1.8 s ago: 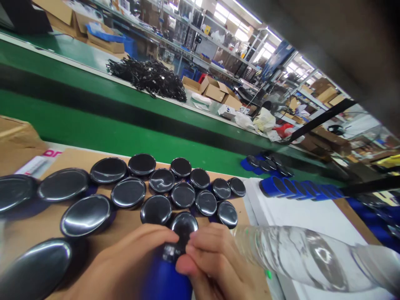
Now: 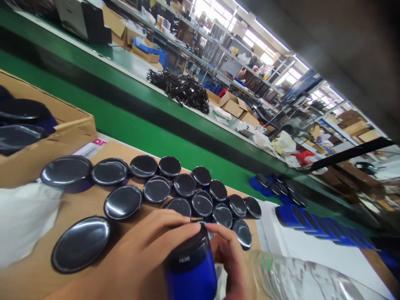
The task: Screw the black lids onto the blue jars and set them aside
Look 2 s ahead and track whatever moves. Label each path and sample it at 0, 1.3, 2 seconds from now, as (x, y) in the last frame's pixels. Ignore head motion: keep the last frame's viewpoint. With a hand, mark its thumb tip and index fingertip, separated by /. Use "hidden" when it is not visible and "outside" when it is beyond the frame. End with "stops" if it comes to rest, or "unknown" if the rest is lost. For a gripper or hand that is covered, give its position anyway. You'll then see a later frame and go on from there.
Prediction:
blue jar with black lid: (191, 265) (198, 279) (199, 285)
left hand: (169, 268)/(197, 228) (203, 293)/(218, 247) (201, 292)/(217, 245)
right hand: (213, 257)/(198, 225) (212, 287)/(195, 260) (201, 294)/(195, 275)

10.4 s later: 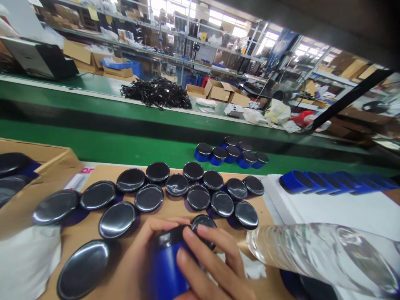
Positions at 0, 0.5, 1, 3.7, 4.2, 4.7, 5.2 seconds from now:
blue jar with black lid: (170, 262) (169, 253) (168, 245) (171, 271) (181, 270) (188, 272) hidden
right hand: outside/(169, 262) (288, 268)/(250, 292) (245, 242)/(237, 289) (178, 273)/(182, 225) unknown

